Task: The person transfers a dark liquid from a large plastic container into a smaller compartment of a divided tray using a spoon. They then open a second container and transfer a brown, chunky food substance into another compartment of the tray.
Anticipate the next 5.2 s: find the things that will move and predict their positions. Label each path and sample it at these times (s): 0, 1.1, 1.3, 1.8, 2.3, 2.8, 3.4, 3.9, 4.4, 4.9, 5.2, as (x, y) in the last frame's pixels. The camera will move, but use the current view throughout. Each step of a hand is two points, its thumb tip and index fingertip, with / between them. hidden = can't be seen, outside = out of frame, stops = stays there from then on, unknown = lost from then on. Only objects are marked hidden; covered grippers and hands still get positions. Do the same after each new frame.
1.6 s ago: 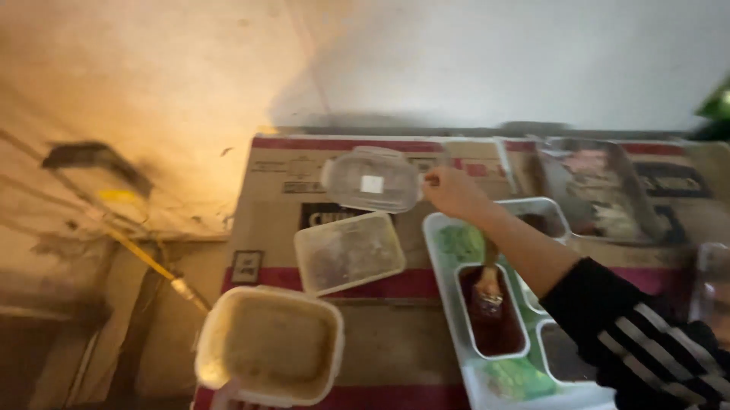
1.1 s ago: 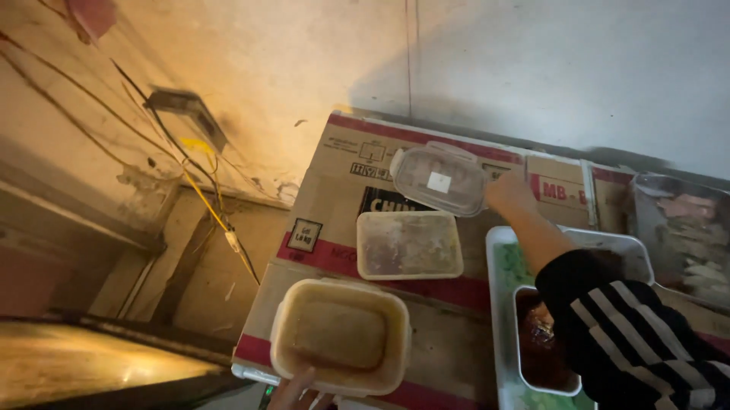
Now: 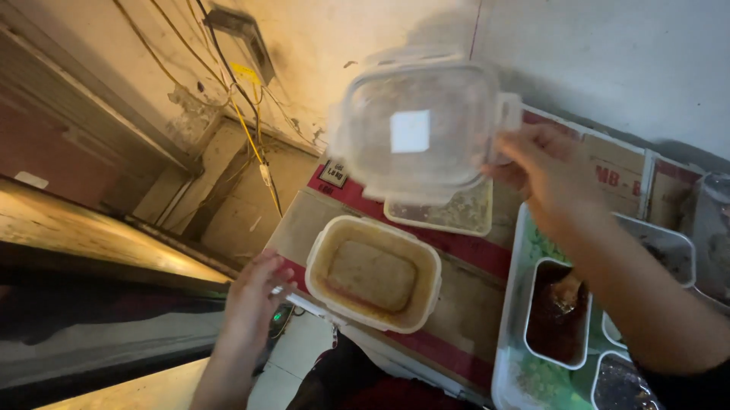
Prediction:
clear clip lid with blue label: (417, 129) (368, 267) (371, 269) (368, 272) (338, 259) (385, 74) (474, 105) stops
large yellowish food container: (373, 273) (373, 273) (373, 273) (368, 279) (336, 268) (388, 92) (469, 118) stops
rectangular plastic container of pâté: (443, 210) (443, 210) (443, 210) (443, 210) (443, 210) (443, 210) (443, 210) (438, 199) (427, 230) (439, 246) (440, 247)
thin translucent rectangular lid: (443, 207) (443, 207) (443, 207) (443, 207) (443, 207) (443, 207) (443, 207) (438, 196) (428, 227) (440, 243) (441, 243)
left hand: (275, 259)/(281, 250) (305, 242)/(303, 218) (315, 250)/(305, 224) (312, 264)/(302, 263) (274, 258)/(278, 256) (339, 98)/(347, 101) (441, 101)/(421, 122) (396, 206)/(386, 200) (403, 262)/(388, 264) (390, 275)/(382, 273) (395, 274)/(391, 279)
right hand: (499, 137)/(496, 143) (446, 311)/(476, 315) (448, 304)/(460, 307) (443, 309)/(443, 293) (450, 298)/(447, 292) (458, 331)/(453, 322) (570, 363)/(565, 349) (503, 270)/(504, 254) (434, 294)/(432, 294) (441, 292)/(451, 317) (444, 293)/(457, 322)

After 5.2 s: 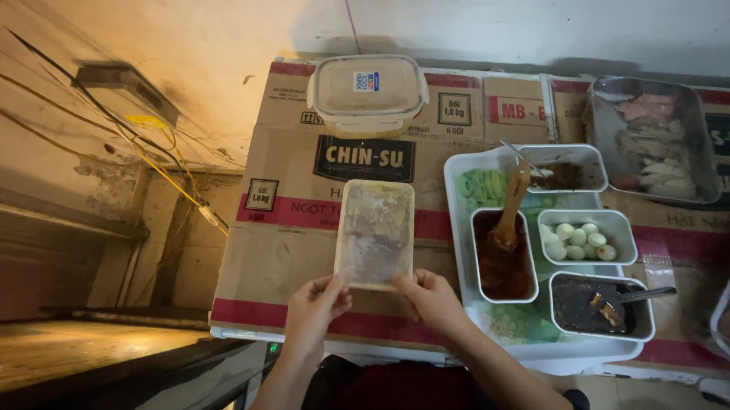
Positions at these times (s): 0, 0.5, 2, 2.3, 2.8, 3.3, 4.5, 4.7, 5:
rectangular plastic container of pâté: (375, 236) (378, 246) (381, 251) (384, 254) (391, 259) (379, 250) (389, 228) (380, 228) (376, 222)
thin translucent rectangular lid: (375, 232) (378, 243) (381, 248) (383, 252) (392, 258) (379, 247) hidden hidden (372, 218)
left hand: (343, 278)/(343, 282) (350, 289)/(345, 295) (365, 298)/(368, 317) (378, 305)/(371, 332) (399, 314)/(399, 294) (412, 299)/(414, 280) (403, 187)/(390, 189) (402, 173)/(389, 182) (394, 168)/(395, 171)
right hand: (396, 277)/(415, 300) (403, 285)/(422, 304) (411, 292)/(424, 312) (418, 286)/(434, 302) (430, 296)/(445, 305) (422, 321)/(412, 303) (391, 217)/(404, 194) (392, 212)/(405, 194) (387, 206)/(400, 193)

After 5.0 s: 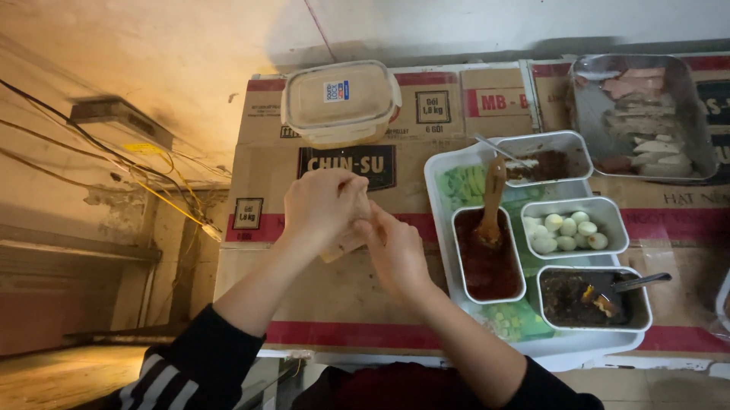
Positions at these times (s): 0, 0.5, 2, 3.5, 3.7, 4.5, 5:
rectangular plastic container of pâté: (346, 237) (341, 231) (335, 224) (330, 225) (332, 225) (327, 220) (331, 232)
thin translucent rectangular lid: (340, 233) (330, 224) (317, 209) (311, 210) (312, 210) (308, 206) (293, 210)
left hand: (358, 181)/(362, 183) (355, 175)/(360, 167) (292, 238)/(290, 230) (293, 247)/(291, 231) (298, 248)/(292, 233) (289, 236)/(285, 226) (264, 217)/(263, 209)
right hand: (354, 220)/(370, 204) (352, 219)/(365, 204) (309, 251)/(325, 202) (311, 256)/(320, 200) (314, 256)/(321, 201) (315, 253)/(323, 203) (320, 258)/(325, 215)

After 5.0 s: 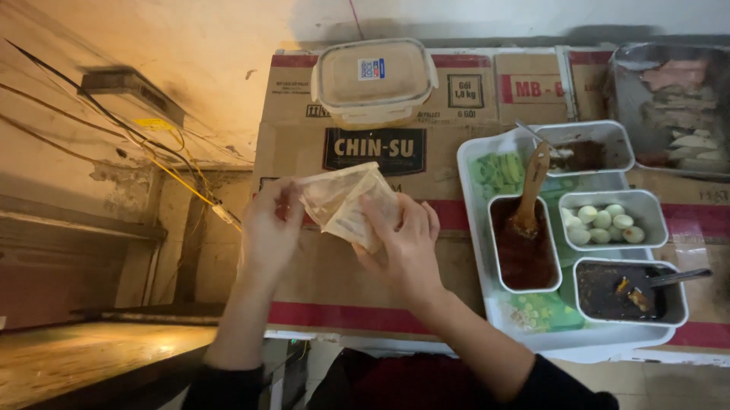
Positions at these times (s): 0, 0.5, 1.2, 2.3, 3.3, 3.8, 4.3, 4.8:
rectangular plastic container of pâté: (367, 216) (393, 233) (404, 242) (387, 223) (397, 257) stops
thin translucent rectangular lid: (332, 191) (371, 203) (388, 203) (369, 188) (285, 170) (340, 173) stops
left hand: (302, 198)/(301, 189) (354, 228)/(357, 218) (375, 238)/(399, 221) (380, 183)/(376, 182) (240, 190)/(236, 183) (283, 170)/(285, 175) (341, 290)/(325, 274) (403, 329)/(390, 312)
right hand: (355, 243)/(366, 198) (376, 265)/(402, 219) (384, 276)/(409, 229) (380, 258)/(394, 219) (429, 326)/(461, 280) (491, 315)/(497, 297) (689, 251)/(701, 239) (653, 140)/(653, 151)

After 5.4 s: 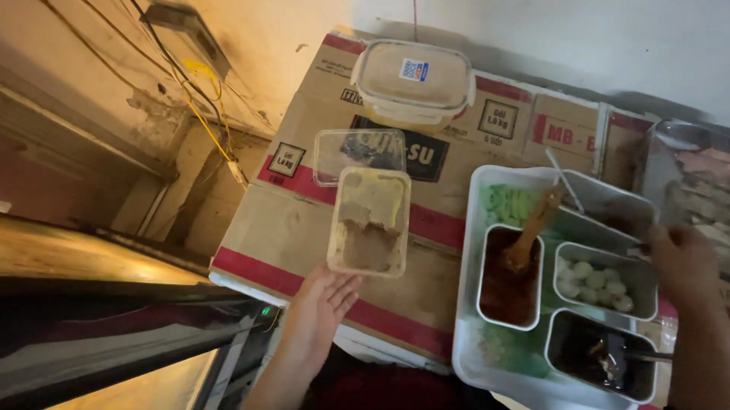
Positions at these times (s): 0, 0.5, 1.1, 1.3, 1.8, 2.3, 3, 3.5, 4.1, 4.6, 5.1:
small white tub with brown paste: (605, 210) (479, 237) (261, 284) (251, 271) (266, 263) (255, 252) (265, 239) (280, 227) (296, 223) stops
small metal spoon: (566, 182) (435, 217) (230, 271) (228, 271) (223, 282) (298, 258) (335, 240) (376, 224) (369, 218) (374, 222) (364, 243)
left hand: (336, 274)/(343, 263) (331, 296)/(318, 270) (257, 335)/(248, 249) (261, 314)/(230, 243) (263, 297)/(246, 247) (267, 301)/(211, 236) (276, 276)/(221, 225) (298, 260)/(240, 224) (346, 284)/(361, 284) (346, 256)/(368, 269) (350, 258)/(368, 270)

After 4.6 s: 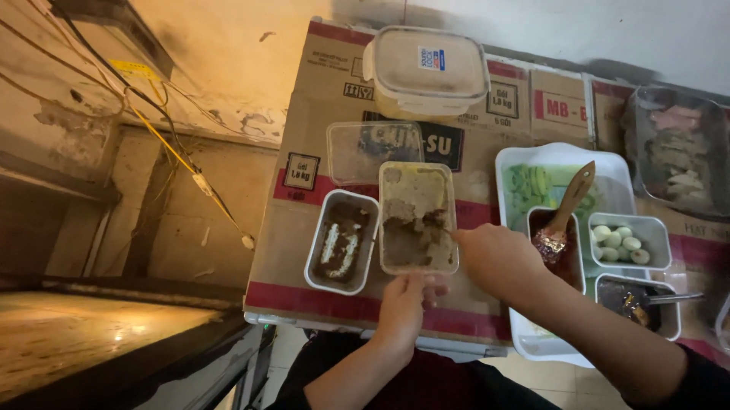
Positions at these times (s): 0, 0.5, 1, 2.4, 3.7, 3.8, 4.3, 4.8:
small metal spoon: (448, 231) (446, 255) (444, 259) (446, 252) (439, 259) (434, 256) (429, 256) (452, 258)
left hand: (417, 270)/(441, 278) (418, 270)/(436, 278) (421, 288)/(419, 286) (379, 301)/(323, 269) (380, 299)/(327, 252) stops
right hand: (478, 247)/(460, 245) (472, 258)/(455, 257) (472, 257)/(455, 262) (480, 260)/(463, 262) (454, 261)/(445, 258) (451, 261)/(442, 258) (454, 270)/(443, 265) (483, 275)/(472, 266)

